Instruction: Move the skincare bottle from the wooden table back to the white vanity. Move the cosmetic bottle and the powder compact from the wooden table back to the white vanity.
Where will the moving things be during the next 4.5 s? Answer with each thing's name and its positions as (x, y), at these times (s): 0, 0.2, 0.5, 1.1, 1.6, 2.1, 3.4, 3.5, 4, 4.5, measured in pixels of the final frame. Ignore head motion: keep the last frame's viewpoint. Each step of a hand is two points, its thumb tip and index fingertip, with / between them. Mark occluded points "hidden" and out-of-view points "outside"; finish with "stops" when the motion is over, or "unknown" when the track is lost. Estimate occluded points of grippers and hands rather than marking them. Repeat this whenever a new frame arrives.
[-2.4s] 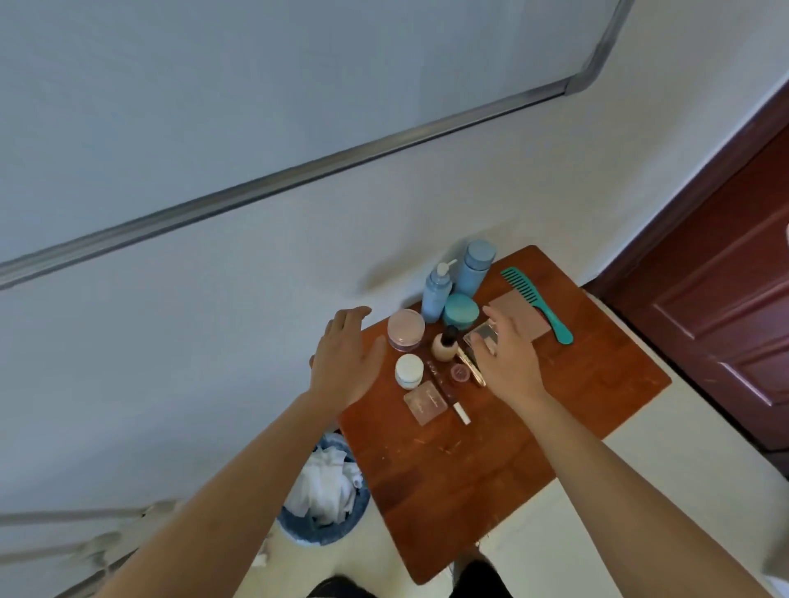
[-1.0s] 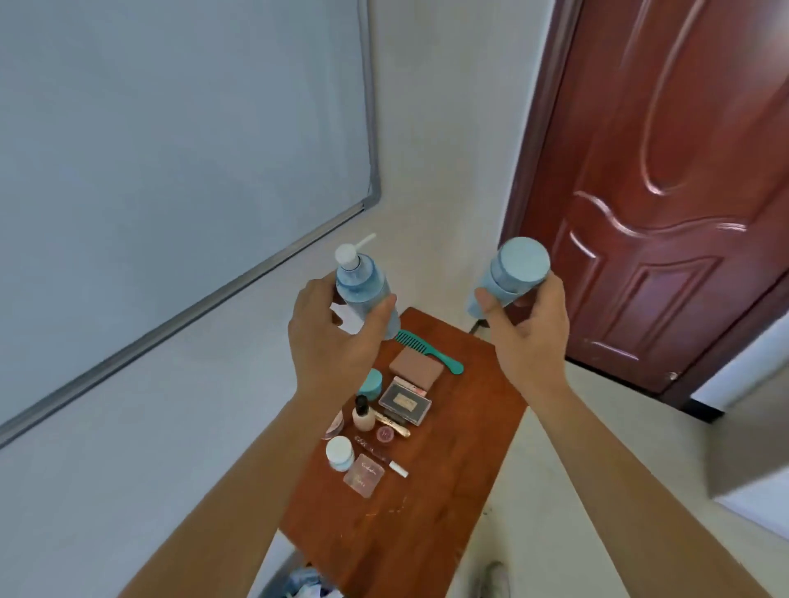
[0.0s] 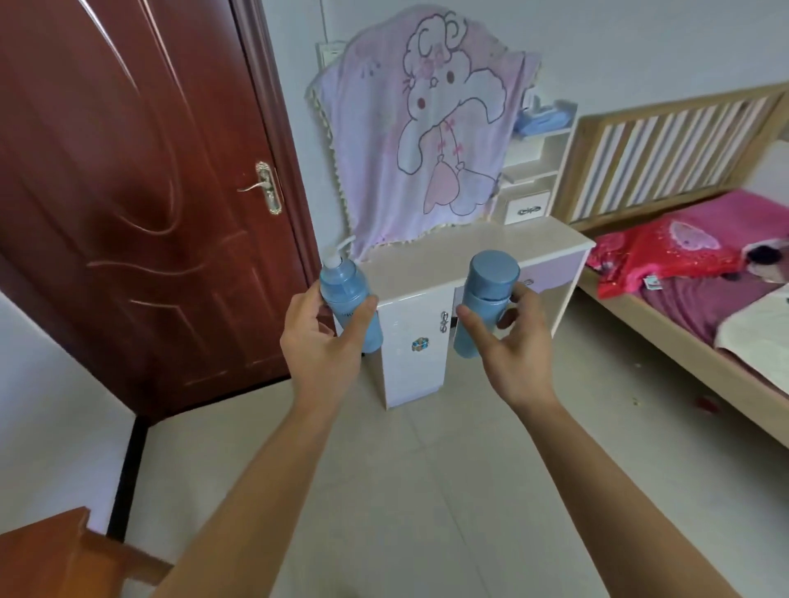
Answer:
blue pump bottle: (350, 302) (379, 260) (423, 198) (483, 183) (474, 202) (470, 219) stops
blue bottle with flat cap: (485, 302) (480, 263) (497, 194) (533, 177) (503, 195) (491, 213) stops
left hand: (373, 300)/(349, 285) (397, 255)/(379, 243) (437, 191)/(422, 182) (496, 172)/(485, 166) (485, 193)/(475, 185) (479, 207)/(472, 201) (434, 188)/(410, 182) (425, 202)/(399, 198) (348, 363)/(294, 382) (62, 535)/outside
right hand: (466, 308)/(501, 284) (466, 266)/(493, 250) (484, 193)/(508, 182) (526, 171)/(540, 164) (499, 188)/(509, 185) (487, 205)/(496, 200) (436, 174)/(425, 166) (416, 186)/(402, 176) (307, 328)/(261, 306) (85, 447)/(34, 426)

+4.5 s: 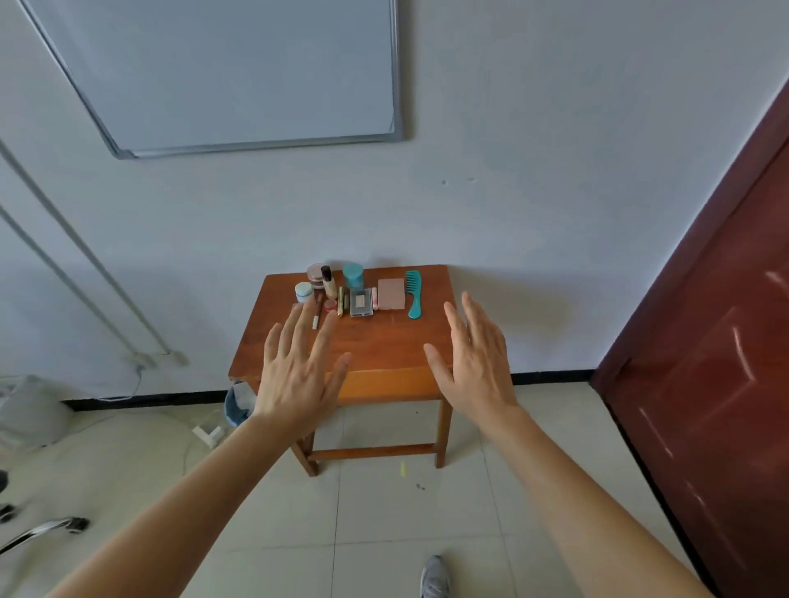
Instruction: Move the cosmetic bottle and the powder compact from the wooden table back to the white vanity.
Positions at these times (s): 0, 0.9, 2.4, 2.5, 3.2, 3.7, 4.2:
foundation bottle with black cap: (329, 282) (329, 282) (401, 189) (438, 183) outside hidden hidden
large dusty-pink rectangular compact: (391, 293) (391, 293) (475, 221) (515, 229) outside hidden hidden
left hand: (346, 352)/(332, 313) (335, 273)/(320, 250) (397, 187)/(401, 169) (434, 180)/(438, 161) outside unknown
right hand: (430, 342)/(453, 303) (384, 275)/(391, 255) (468, 211)/(496, 193) (506, 219)/(542, 201) unknown

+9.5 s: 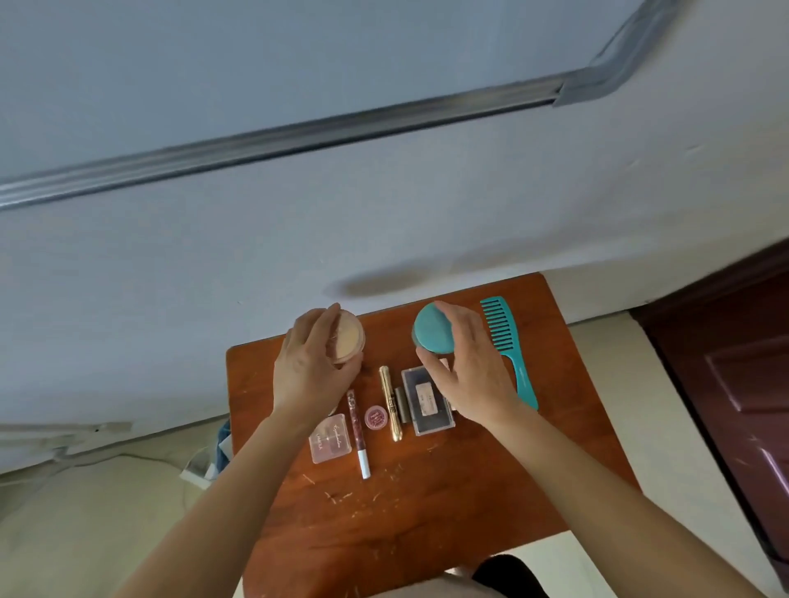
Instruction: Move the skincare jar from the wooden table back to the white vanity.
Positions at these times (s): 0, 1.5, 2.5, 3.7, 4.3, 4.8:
clear jar with pink lid: (344, 337) hidden hidden outside outside outside
teal round jar: (434, 329) hidden hidden outside hidden hidden

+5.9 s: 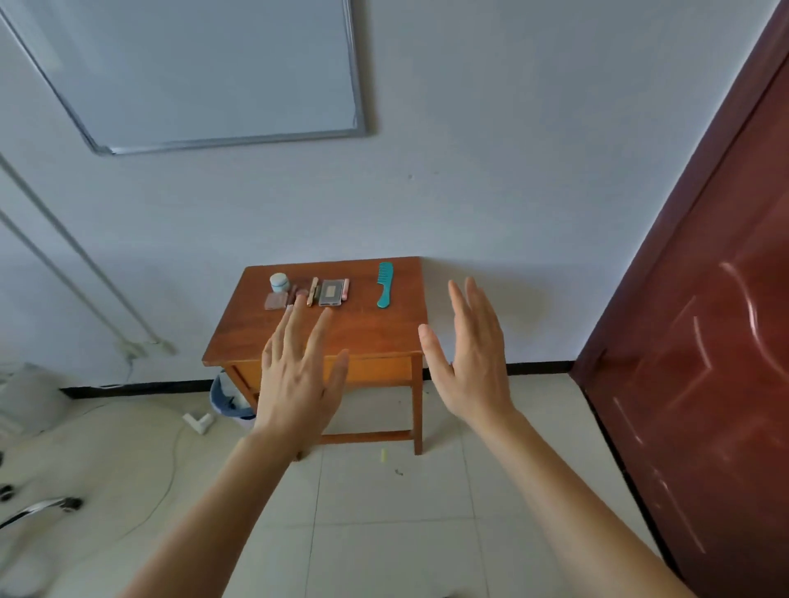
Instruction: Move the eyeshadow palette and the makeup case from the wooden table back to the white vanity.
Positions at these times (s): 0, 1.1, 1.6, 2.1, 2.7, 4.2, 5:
small white round jar: (280, 282) (280, 282) (280, 282) (281, 260) (344, 228) hidden outside
dark rectangular eyeshadow palette: (330, 292) (330, 292) (330, 292) (327, 279) (398, 258) hidden hidden
left hand: (345, 353)/(328, 311) (281, 270)/(278, 256) (288, 279)/(286, 265) (277, 264)/(286, 250) (344, 232)/(352, 216) unknown
right hand: (426, 326)/(455, 280) (320, 273)/(326, 258) (321, 299)/(320, 270) (320, 290)/(320, 264) (375, 263)/(400, 237) unknown

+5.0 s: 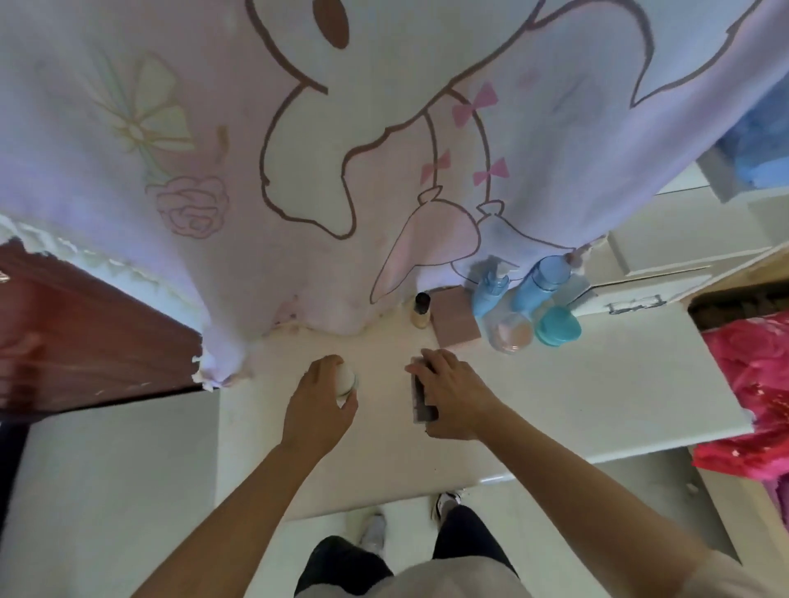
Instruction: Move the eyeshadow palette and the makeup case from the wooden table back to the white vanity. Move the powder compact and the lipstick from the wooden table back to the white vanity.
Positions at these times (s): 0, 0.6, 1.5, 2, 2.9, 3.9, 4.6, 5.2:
small white round jar: (341, 380) (352, 376) (361, 331) (361, 331) hidden hidden hidden hidden
dark rectangular eyeshadow palette: (424, 390) (404, 366) (404, 331) (404, 331) hidden hidden hidden hidden
left hand: (355, 395)/(342, 366) (361, 399)/(346, 370) (378, 382)/(356, 345) (97, 554)/(12, 560) unknown
right hand: (429, 426)/(409, 363) (414, 407)/(397, 373) (417, 371)/(412, 344) (227, 438)/(207, 385) unknown

